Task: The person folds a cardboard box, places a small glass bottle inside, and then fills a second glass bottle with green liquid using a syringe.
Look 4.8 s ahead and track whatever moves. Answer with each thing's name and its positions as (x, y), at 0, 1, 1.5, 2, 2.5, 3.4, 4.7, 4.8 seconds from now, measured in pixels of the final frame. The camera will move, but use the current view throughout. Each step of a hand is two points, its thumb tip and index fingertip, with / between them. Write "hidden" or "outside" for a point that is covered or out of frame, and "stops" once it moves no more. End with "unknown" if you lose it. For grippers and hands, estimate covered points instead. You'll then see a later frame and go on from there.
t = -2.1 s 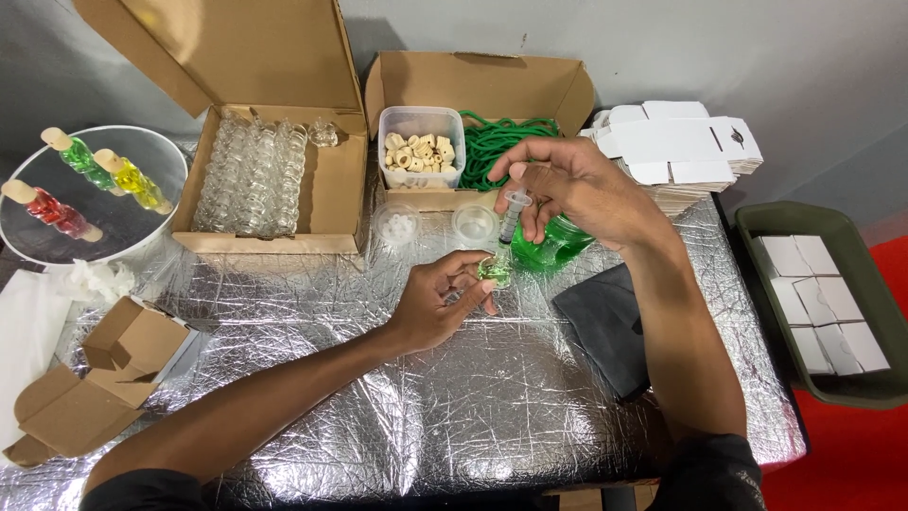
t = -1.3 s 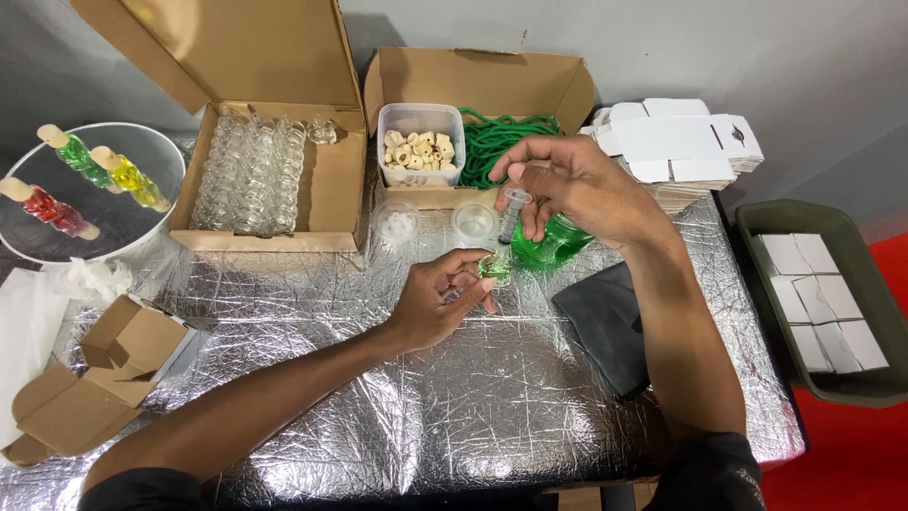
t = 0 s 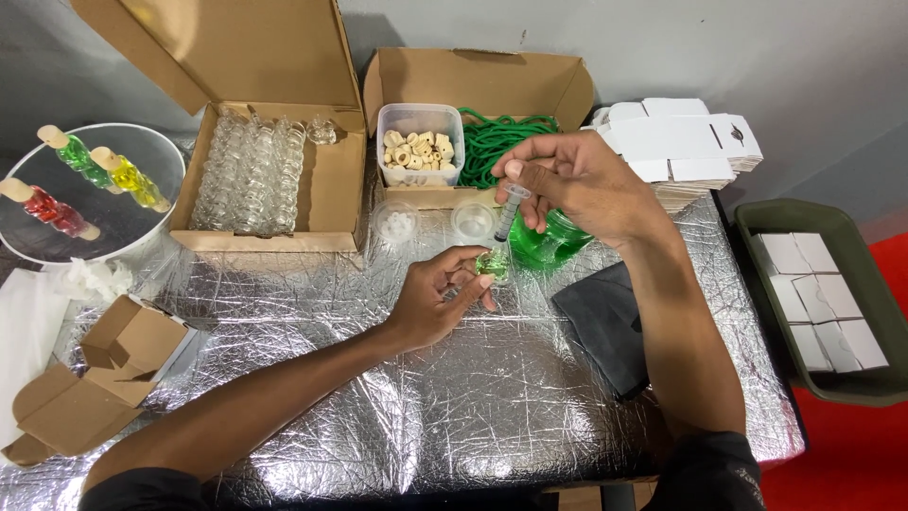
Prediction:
clear plastic syringe: (509, 212) (506, 218) (572, 170) (604, 171) (601, 169) (603, 171) (588, 164) (587, 164)
small glass bottle with green liquid: (491, 265) (490, 263) (497, 281) (492, 292) (492, 290) (500, 289) stops
left hand: (480, 284)/(491, 255) (479, 278)/(487, 251) (496, 290)/(499, 270) (488, 306)/(493, 285) (498, 311)/(493, 271) (576, 168)/(604, 133) (594, 166)/(601, 147) (594, 166)/(603, 147)
right hand: (509, 170)/(493, 177) (502, 208)/(496, 202) (580, 152)/(580, 146) (606, 152)/(616, 145) (617, 158)/(616, 148) (633, 168)/(618, 148) (606, 158)/(600, 144) (608, 158)/(602, 143)

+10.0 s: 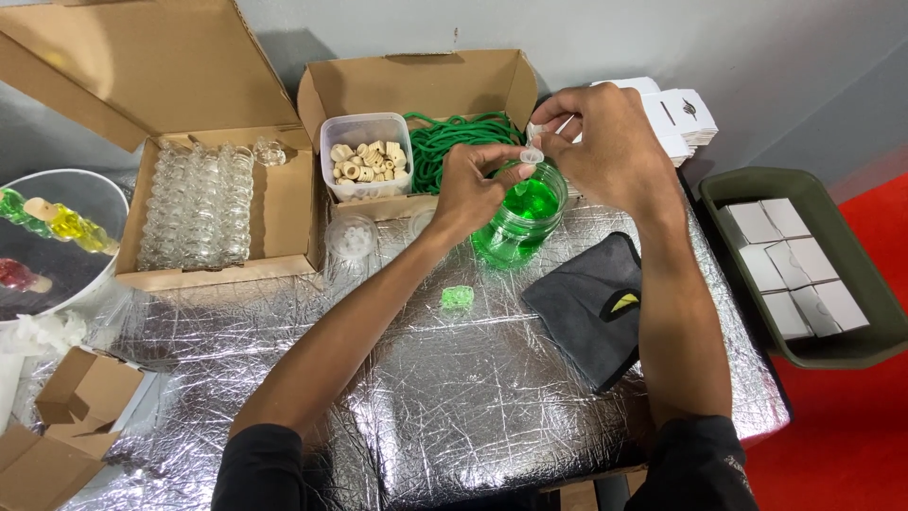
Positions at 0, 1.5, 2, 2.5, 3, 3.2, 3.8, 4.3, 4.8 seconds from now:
clear plastic syringe: (531, 156) (531, 156) (531, 152) (531, 155) (549, 149) (549, 151) (549, 159) (533, 160) (506, 160)
left hand: (536, 167)/(535, 151) (535, 167)/(534, 153) (532, 167)/(536, 150) (526, 165)/(532, 150) (522, 137)/(516, 113) (501, 89)/(498, 68) (450, 332)/(447, 268) (457, 315)/(454, 288) (460, 301)/(458, 275)
right hand: (544, 136)/(533, 128) (544, 136)/(537, 121) (526, 152)/(541, 132) (535, 144)/(542, 142) (567, 110)/(576, 116) (572, 109)/(576, 114) (554, 106)/(572, 126) (537, 113)/(542, 129) (503, 135)/(505, 146)

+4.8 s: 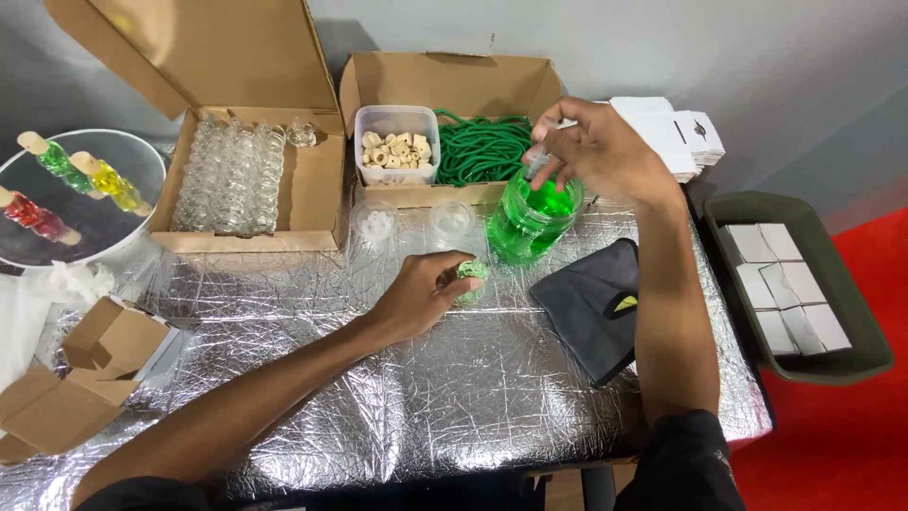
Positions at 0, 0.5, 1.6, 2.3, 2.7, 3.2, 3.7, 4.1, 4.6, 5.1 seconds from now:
clear plastic syringe: (538, 153) (538, 153) (487, 195) stops
left hand: (479, 284)/(477, 261) (464, 281)/(474, 258) (457, 274)/(461, 244) (453, 276)/(461, 249) (455, 276)/(461, 250) (459, 282)/(465, 256) stops
right hand: (538, 130)/(539, 141) (546, 112)/(536, 141) (497, 146)/(486, 185) (495, 148)/(482, 183) (494, 149)/(481, 183) (499, 139)/(476, 174) (498, 137)/(478, 174) (497, 139)/(478, 174) (494, 142)/(475, 175) (491, 146)/(473, 176)

